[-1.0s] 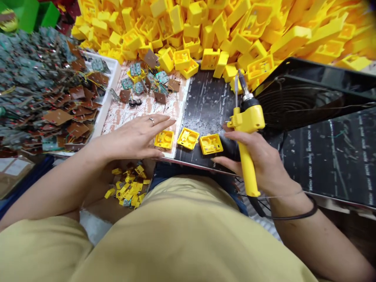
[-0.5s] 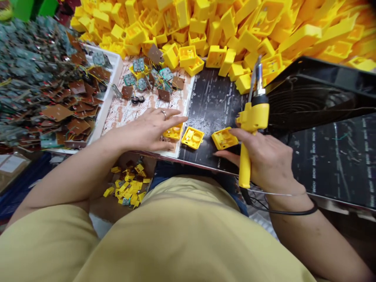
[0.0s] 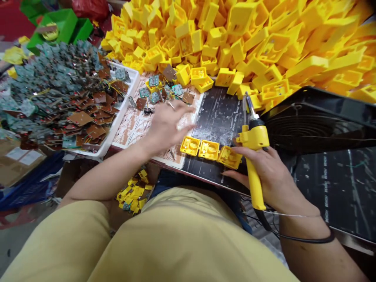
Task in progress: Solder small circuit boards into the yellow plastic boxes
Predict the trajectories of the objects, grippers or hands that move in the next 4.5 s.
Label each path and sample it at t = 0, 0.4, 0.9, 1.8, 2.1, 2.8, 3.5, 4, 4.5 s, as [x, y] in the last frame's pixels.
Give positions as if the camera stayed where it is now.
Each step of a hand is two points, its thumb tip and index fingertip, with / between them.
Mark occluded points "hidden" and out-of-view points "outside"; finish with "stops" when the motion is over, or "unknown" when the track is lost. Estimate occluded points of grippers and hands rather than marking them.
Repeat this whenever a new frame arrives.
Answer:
yellow soldering gun: [253, 142] [259, 146] [209, 127] [272, 159] [250, 173] [222, 167] [248, 149] [210, 137] [252, 180]
yellow plastic box: [190, 146] [190, 146] [189, 146] [191, 149] [191, 149] [191, 149] [191, 149] [193, 151] [194, 152]
small wired circuit board: [188, 98] [188, 98] [131, 61] hidden hidden hidden hidden hidden hidden
left hand: [194, 128]/[190, 114] [185, 102]/[185, 103] [123, 12]/[133, 34] [180, 143]/[182, 145] [180, 141]/[181, 143] [180, 140]/[179, 143] [177, 141]/[178, 142] [181, 148]/[181, 152] [184, 147]/[182, 150]
right hand: [227, 167]/[229, 151] [229, 164]/[235, 151] [190, 155]/[193, 139] [258, 197]/[268, 161] [255, 184]/[268, 160] [224, 185]/[232, 184] [227, 172]/[229, 148] [192, 159]/[193, 147] [255, 203]/[266, 171]

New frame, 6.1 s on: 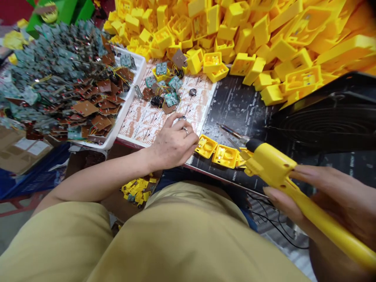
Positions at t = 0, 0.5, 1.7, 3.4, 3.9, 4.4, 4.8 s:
yellow soldering gun: hidden hidden hidden [275, 175] [269, 172] [263, 173] [253, 172]
left hand: [196, 143]/[193, 143] [177, 102]/[182, 102] [193, 143]/[194, 146] [196, 143]/[193, 145] [196, 142]/[192, 144] [201, 135]/[201, 137] [202, 136]/[200, 137]

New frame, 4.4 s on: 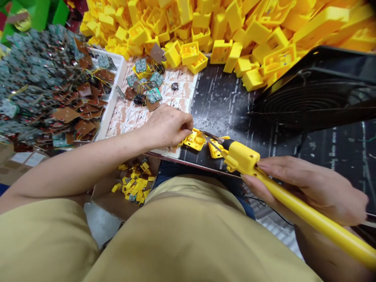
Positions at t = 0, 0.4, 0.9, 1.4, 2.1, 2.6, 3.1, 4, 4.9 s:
yellow soldering gun: [243, 159] [233, 159] [241, 158] [239, 159] [270, 153] [262, 129] [246, 124] [251, 120] [257, 131]
yellow plastic box: [219, 147] [219, 147] [219, 147] [219, 147] [219, 147] [219, 147] [216, 141] [221, 137] [226, 149]
left hand: [186, 129]/[188, 131] [187, 129]/[186, 131] [186, 129]/[187, 131] [187, 129]/[186, 131] [186, 129]/[186, 131] [188, 152]/[196, 136] unknown
right hand: [244, 172]/[254, 172] [235, 173]/[246, 176] [230, 184]/[238, 170] [246, 173]/[245, 160] [258, 178]/[274, 153] [227, 161]/[233, 141] [213, 149]/[221, 130] [216, 145]/[223, 128] [224, 158]/[230, 137]

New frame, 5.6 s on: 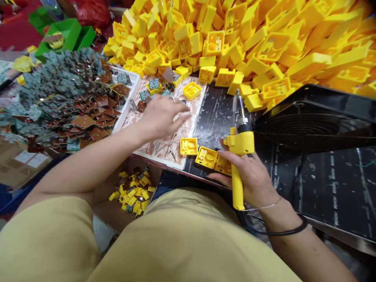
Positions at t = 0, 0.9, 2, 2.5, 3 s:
yellow soldering gun: [240, 146] [254, 144] [232, 128] [253, 144] [277, 183]
yellow plastic box: [224, 164] [228, 165] hidden hidden [241, 170]
yellow plastic box: [207, 157] [207, 158] [218, 156] [220, 161] [220, 161]
yellow plastic box: [189, 146] [189, 146] [201, 150] [200, 156] [200, 156]
small wired circuit board: hidden [169, 61] [179, 149] [181, 155] [181, 158]
left hand: [190, 120]/[190, 113] [168, 38]/[168, 43] [181, 141]/[181, 140] [188, 147]/[188, 149] [186, 151]/[186, 153]
right hand: [212, 172]/[220, 151] [213, 168]/[227, 149] [203, 159]/[208, 138] [217, 167]/[222, 154] [278, 191]/[298, 169]

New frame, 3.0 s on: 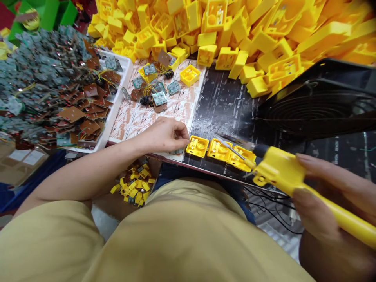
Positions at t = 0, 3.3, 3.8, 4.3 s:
yellow soldering gun: [281, 171] [279, 167] [238, 179] [257, 175]
right hand: [281, 180]/[306, 155] [303, 167]/[318, 158] [244, 196]/[252, 199] [252, 196]/[256, 196]

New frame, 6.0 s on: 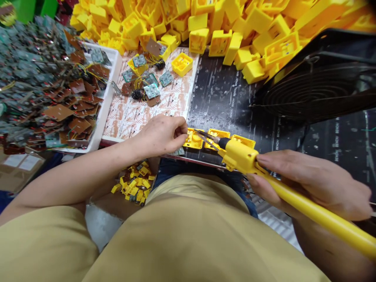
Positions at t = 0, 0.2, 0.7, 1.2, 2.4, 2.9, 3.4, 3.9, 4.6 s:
yellow soldering gun: hidden [237, 158] [226, 156] [242, 148] [223, 150] [252, 142] [288, 130] [265, 129] [240, 121]
yellow plastic box: [243, 144] [243, 144] [243, 144] [243, 144] [243, 144] [243, 144] [243, 144] [241, 149] [223, 143]
small wired circuit board: [180, 150] [181, 151] [180, 151] [179, 151] [176, 143] [176, 143] [175, 143] hidden hidden
left hand: [182, 136]/[183, 137] [182, 135]/[183, 137] [181, 136]/[182, 137] [183, 138]/[183, 139] [178, 131]/[179, 132] [177, 129]/[177, 131] [178, 132]/[178, 132] [197, 150]/[201, 124] [156, 81]/[157, 82]

